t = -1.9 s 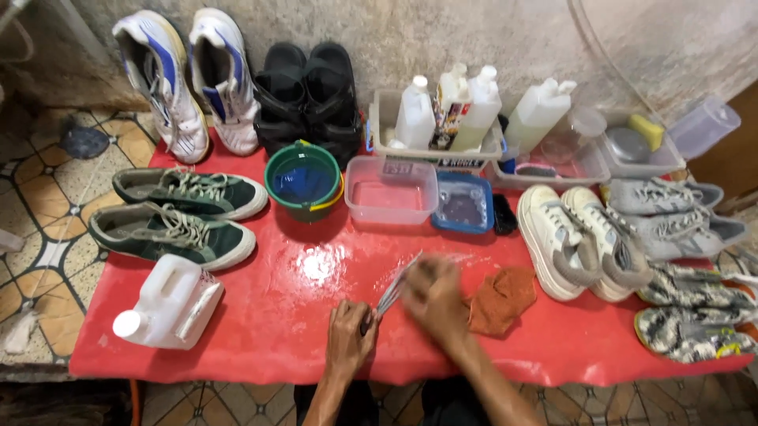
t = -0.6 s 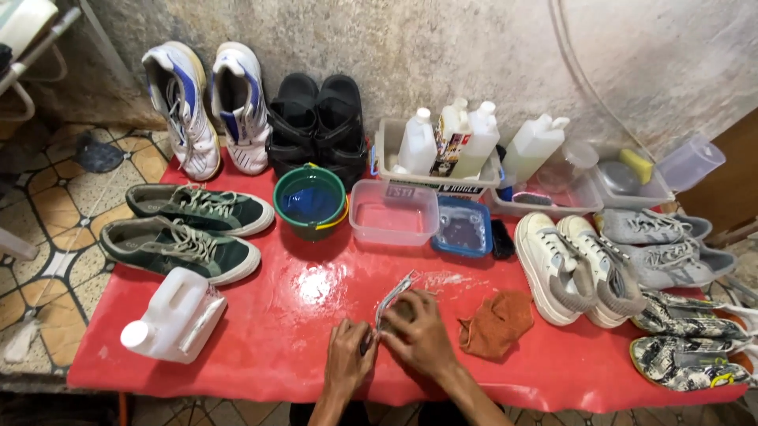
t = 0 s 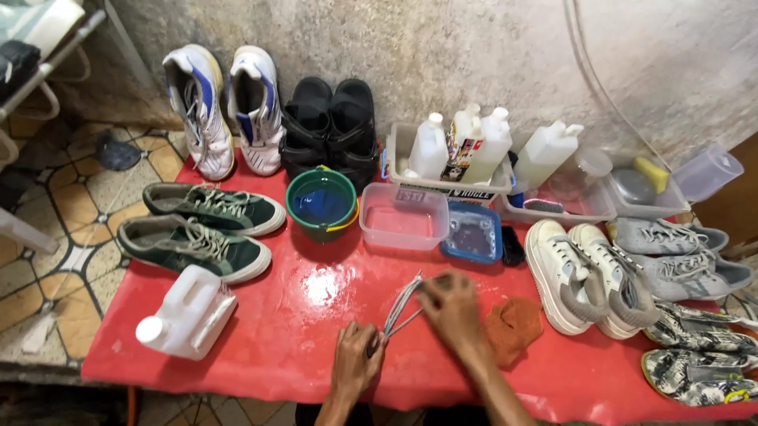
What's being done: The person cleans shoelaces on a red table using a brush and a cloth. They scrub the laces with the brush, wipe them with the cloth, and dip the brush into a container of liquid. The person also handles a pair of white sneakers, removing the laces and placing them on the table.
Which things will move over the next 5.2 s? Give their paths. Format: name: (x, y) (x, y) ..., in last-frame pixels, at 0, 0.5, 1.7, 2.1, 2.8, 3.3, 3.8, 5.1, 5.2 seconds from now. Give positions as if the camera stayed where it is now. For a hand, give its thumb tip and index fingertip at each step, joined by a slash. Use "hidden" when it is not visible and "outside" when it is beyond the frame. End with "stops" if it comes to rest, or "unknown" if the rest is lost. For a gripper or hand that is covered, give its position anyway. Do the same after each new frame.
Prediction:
bunch of grey shoelaces: (397, 315) (398, 320) (411, 317) (408, 317) (380, 337) (401, 323) (407, 320) (406, 319) (412, 316)
small brown scrub brush: (441, 285) (428, 287) (459, 298) (455, 299) (416, 315) (438, 307) (449, 300) (445, 307) (461, 303)
left hand: (384, 334)/(375, 344) (385, 334)/(374, 344) (386, 336)/(386, 332) stops
right hand: (418, 296)/(423, 281) (404, 297)/(409, 283) (434, 304)/(441, 289) (430, 308)/(434, 293) (396, 325)/(399, 310) (414, 318)/(417, 304) (424, 308)/(429, 293) (421, 318)/(424, 300) (433, 309)/(439, 294)

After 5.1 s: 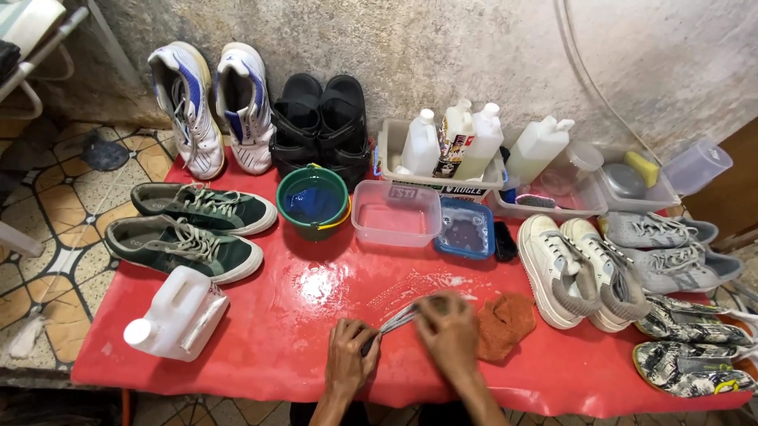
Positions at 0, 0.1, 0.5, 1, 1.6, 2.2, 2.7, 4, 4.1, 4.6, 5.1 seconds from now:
bunch of grey shoelaces: (398, 318) (404, 315) (406, 314) (407, 311) (371, 340) (398, 319) (403, 311) (401, 309) (397, 311) (386, 327) (371, 341)
small brown scrub brush: (437, 306) (453, 302) (457, 299) (461, 292) (402, 315) (436, 303) (450, 291) (444, 282) (438, 286) (413, 302) (396, 300)
right hand: (412, 317)/(416, 299) (425, 308)/(431, 293) (429, 305)/(434, 291) (432, 301)/(436, 290) (386, 328)/(388, 311) (414, 311)/(416, 297) (423, 300)/(429, 285) (417, 291)/(422, 279) (408, 300)/(411, 288) (394, 314)/(396, 302) (383, 316)/(382, 302)

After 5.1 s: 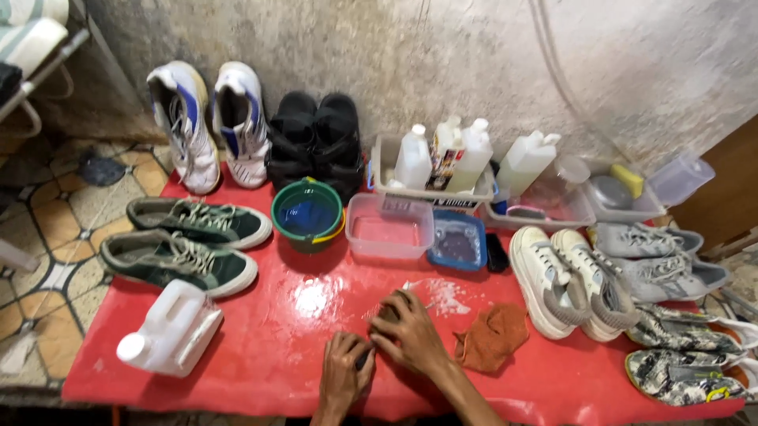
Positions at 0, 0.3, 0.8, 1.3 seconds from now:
bunch of grey shoelaces: (365, 355) (394, 330) stops
small brown scrub brush: (390, 314) (437, 300) (451, 306) (450, 314)
right hand: (376, 329)/(375, 315) (417, 307)/(421, 294) (425, 312)/(429, 299) (423, 322)/(426, 306)

